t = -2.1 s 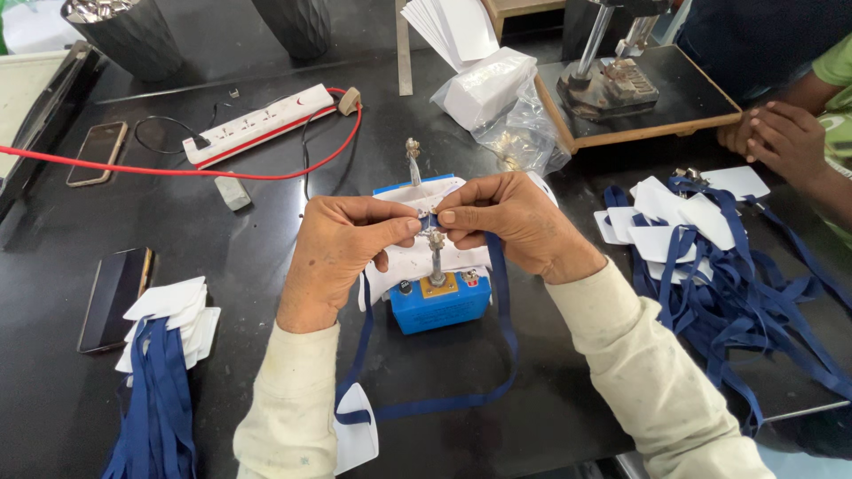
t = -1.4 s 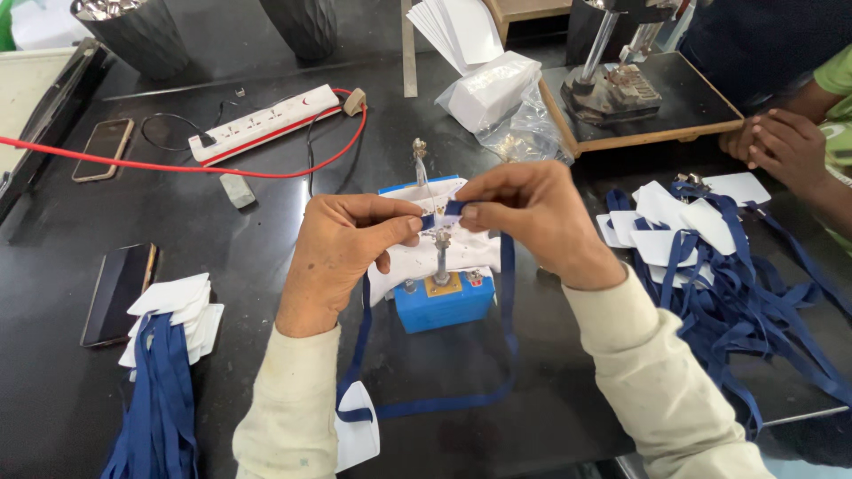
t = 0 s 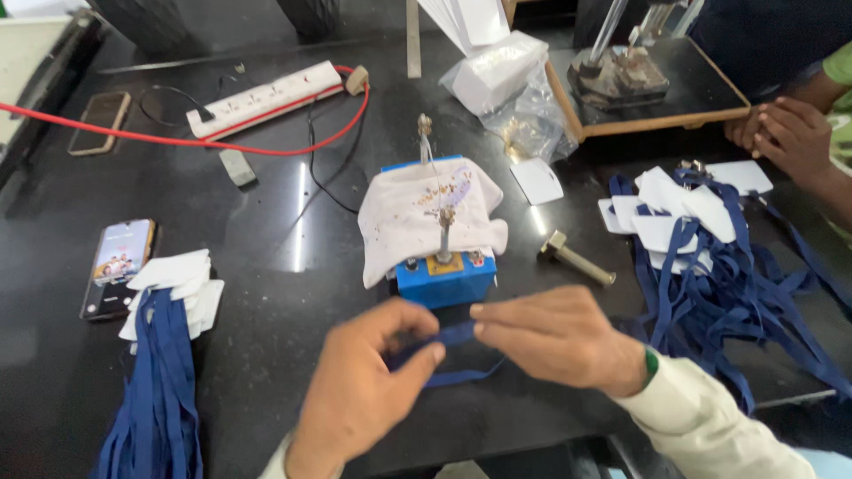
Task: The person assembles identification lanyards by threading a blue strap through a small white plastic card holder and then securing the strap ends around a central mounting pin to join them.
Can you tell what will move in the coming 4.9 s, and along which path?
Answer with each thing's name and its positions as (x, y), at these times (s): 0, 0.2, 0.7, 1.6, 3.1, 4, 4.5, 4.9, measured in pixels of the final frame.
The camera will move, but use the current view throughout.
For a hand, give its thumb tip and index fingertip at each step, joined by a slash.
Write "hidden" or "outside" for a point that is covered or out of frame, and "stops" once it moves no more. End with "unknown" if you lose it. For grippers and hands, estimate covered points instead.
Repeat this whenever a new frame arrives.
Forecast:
blue lanyard with white card holder: (450, 357) (445, 381) (433, 386) (426, 392) (647, 337) (675, 317) (675, 317) hidden
blue lanyard with white card holder: hidden hidden hidden hidden (178, 276) (404, 357) (447, 394) (465, 383)
large metal bolt: (576, 258) (576, 258) (549, 260) (461, 411) (563, 266) stops
left hand: (438, 351)/(432, 332) (442, 395)/(440, 384) (432, 403)/(435, 393) (431, 416)/(436, 405) (225, 270)/(171, 260) (365, 353)/(398, 320) (471, 443)/(464, 387) (242, 456)/(255, 448)
right hand: (493, 330)/(490, 325) (486, 388)/(477, 378) (540, 273)/(555, 235) (468, 425)/(449, 378) (660, 342)/(629, 304) (455, 401)/(460, 349) (478, 391)/(463, 377) (560, 359)/(557, 357)

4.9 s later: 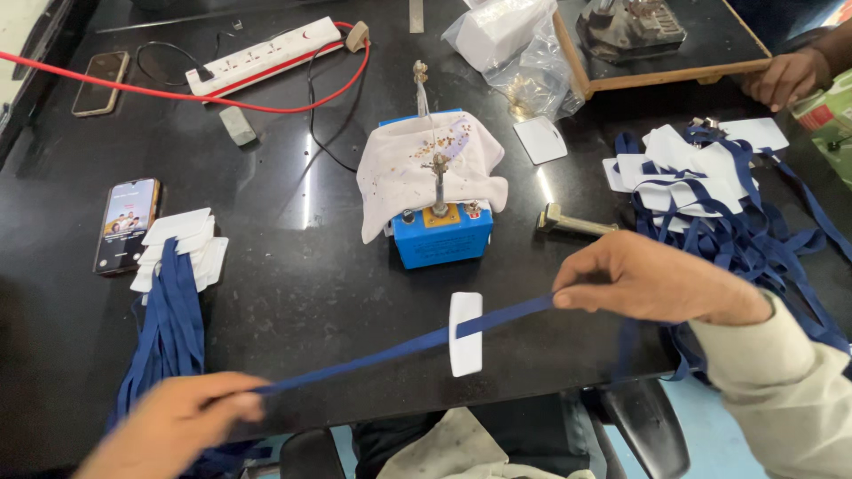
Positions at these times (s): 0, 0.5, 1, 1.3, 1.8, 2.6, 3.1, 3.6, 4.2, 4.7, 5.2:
blue lanyard with white card holder: (463, 331) (313, 329) (339, 339) (345, 332) (383, 300) (403, 275) (402, 277) (401, 280) (398, 283) stops
left hand: (250, 399)/(263, 393) (25, 315)/(25, 311) (47, 292)/(49, 286) (84, 276)/(91, 265) (379, 143)/(389, 133) (406, 118)/(410, 112) (414, 120)/(417, 119) (414, 122)/(418, 120) (416, 124)/(419, 121) (419, 123)/(424, 121) (406, 123)/(414, 118)
right hand: (555, 302)/(553, 302) (581, 258)/(576, 266) (711, 226)/(717, 246) (738, 161)/(724, 174) (466, 131)/(454, 121) (462, 106)/(450, 108) (455, 111)/(445, 113) (453, 116)/(443, 116) (450, 123)/(441, 120) (451, 125)/(442, 123) (463, 112)/(461, 94)

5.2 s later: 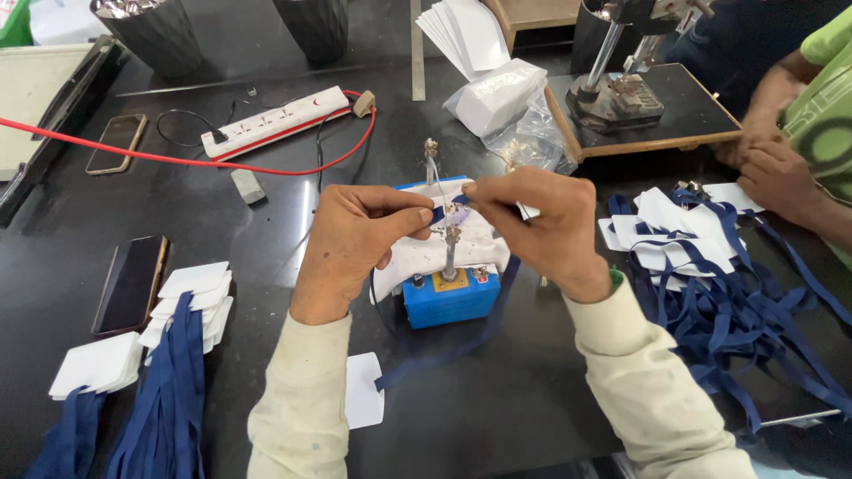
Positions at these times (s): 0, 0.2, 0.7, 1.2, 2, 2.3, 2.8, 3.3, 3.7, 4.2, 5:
blue lanyard with white card holder: (410, 369) (404, 370) (403, 370) (399, 381) (426, 381) (425, 378) (435, 384) (428, 379) (423, 379) (428, 390) (747, 359)
large metal bolt: (546, 281) (546, 281) (546, 281) (546, 281) (546, 281) (546, 281) (549, 297) (480, 429) (473, 433) (515, 361) (569, 268)
left hand: (421, 214)/(428, 208) (423, 218)/(429, 209) (425, 215)/(430, 208) (422, 220)/(429, 213) (454, 428)/(455, 412) (454, 426)/(455, 410) (454, 422)/(455, 410) (454, 423)/(454, 409) (453, 427)/(452, 410) (454, 429)/(453, 407) (250, 281)/(194, 279)
right hand: (474, 205)/(473, 191) (469, 213)/(464, 206) (462, 221)/(461, 216) (458, 232)/(462, 226) (492, 427)/(477, 411) (504, 441)/(473, 408) (537, 304)/(546, 270) (482, 427)/(470, 389) (469, 442)/(456, 409) (527, 331)/(523, 304) (690, 277)/(691, 264)

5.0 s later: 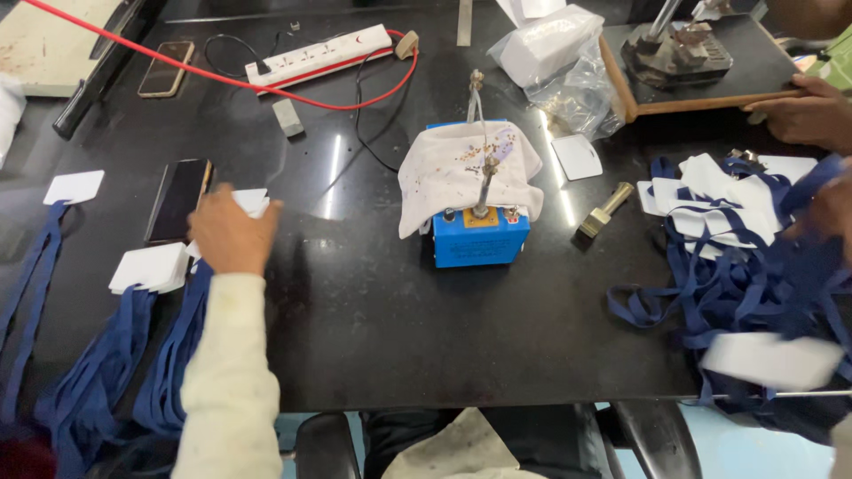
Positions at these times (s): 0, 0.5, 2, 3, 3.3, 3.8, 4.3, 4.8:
blue lanyard with white card holder: (785, 319) (725, 277) (743, 277) hidden hidden hidden hidden hidden
blue lanyard with white card holder: (245, 205) (242, 191) (511, 329) (502, 328) (394, 327) (325, 329) (370, 321) (419, 318)
left hand: (290, 203)/(239, 197) (272, 196)/(219, 181) (441, 387)/(440, 380) (274, 391)/(278, 376) (138, 391)/(152, 369) (69, 341)/(83, 333) (112, 290)/(119, 304) (395, 202)/(397, 186)
right hand: (737, 236)/(740, 224) (700, 271)/(696, 221) (540, 310)/(540, 309) (605, 272)/(605, 285) (601, 258)/(599, 266) (720, 253)/(717, 255) (809, 226)/(808, 228) (635, 162)/(635, 152)

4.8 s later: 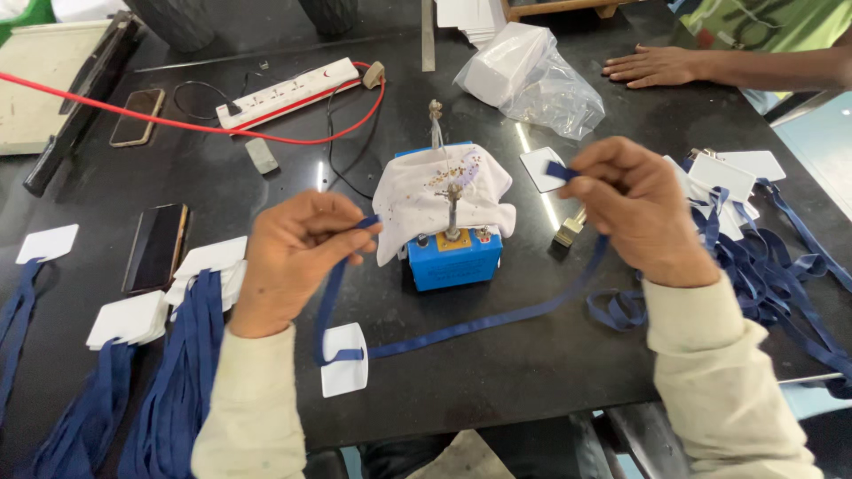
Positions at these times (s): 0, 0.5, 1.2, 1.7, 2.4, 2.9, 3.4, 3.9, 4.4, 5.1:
blue lanyard with white card holder: (386, 350) (391, 348) (415, 333) (426, 333) (443, 328) (431, 331) stops
left hand: (355, 234)/(356, 218) (414, 212)/(415, 200) (450, 253)/(455, 229) (452, 243)/(449, 234) (466, 312)/(470, 305) (446, 286)/(451, 277) (405, 181)/(409, 171) (413, 176)/(412, 170) (421, 167)/(419, 159) (431, 166)/(429, 161)
right hand: (586, 176)/(585, 167) (497, 178)/(495, 150) (480, 230)/(477, 206) (472, 237)/(467, 219) (500, 266)/(483, 257) (502, 276)/(494, 265) (490, 170)/(484, 163) (480, 161)/(476, 162) (481, 159)/(477, 164) (474, 163)/(468, 168)

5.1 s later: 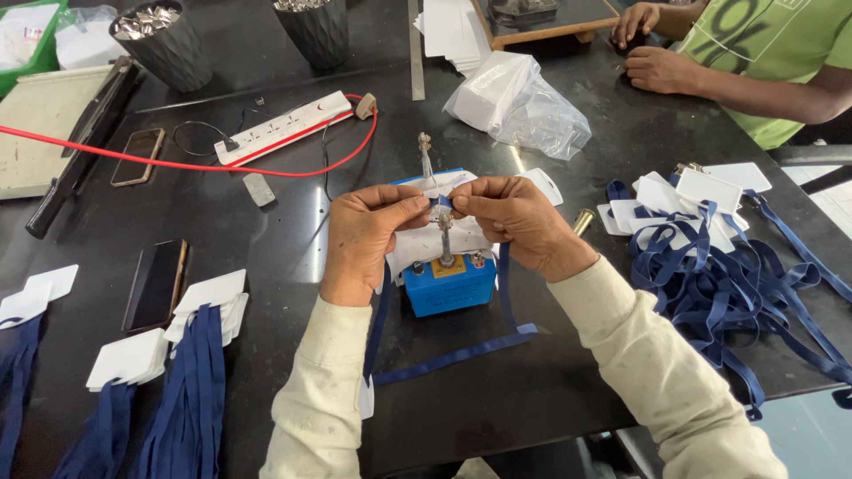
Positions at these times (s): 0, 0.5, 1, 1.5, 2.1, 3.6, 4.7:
blue lanyard with white card holder: (423, 367) (422, 367) (419, 367) (416, 368) (411, 357) (430, 341) (447, 338)
left hand: (420, 202)/(418, 196) (422, 204)/(422, 197) (422, 204)/(420, 197) (419, 207)/(420, 195) (421, 212)/(422, 204) (452, 358)/(454, 353) (441, 360)/(453, 353)
right hand: (462, 197)/(457, 201) (458, 200)/(453, 200) (456, 202)/(451, 201) (467, 201)/(464, 185) (469, 216)/(448, 214) (491, 354)/(474, 349) (571, 257)/(552, 225)

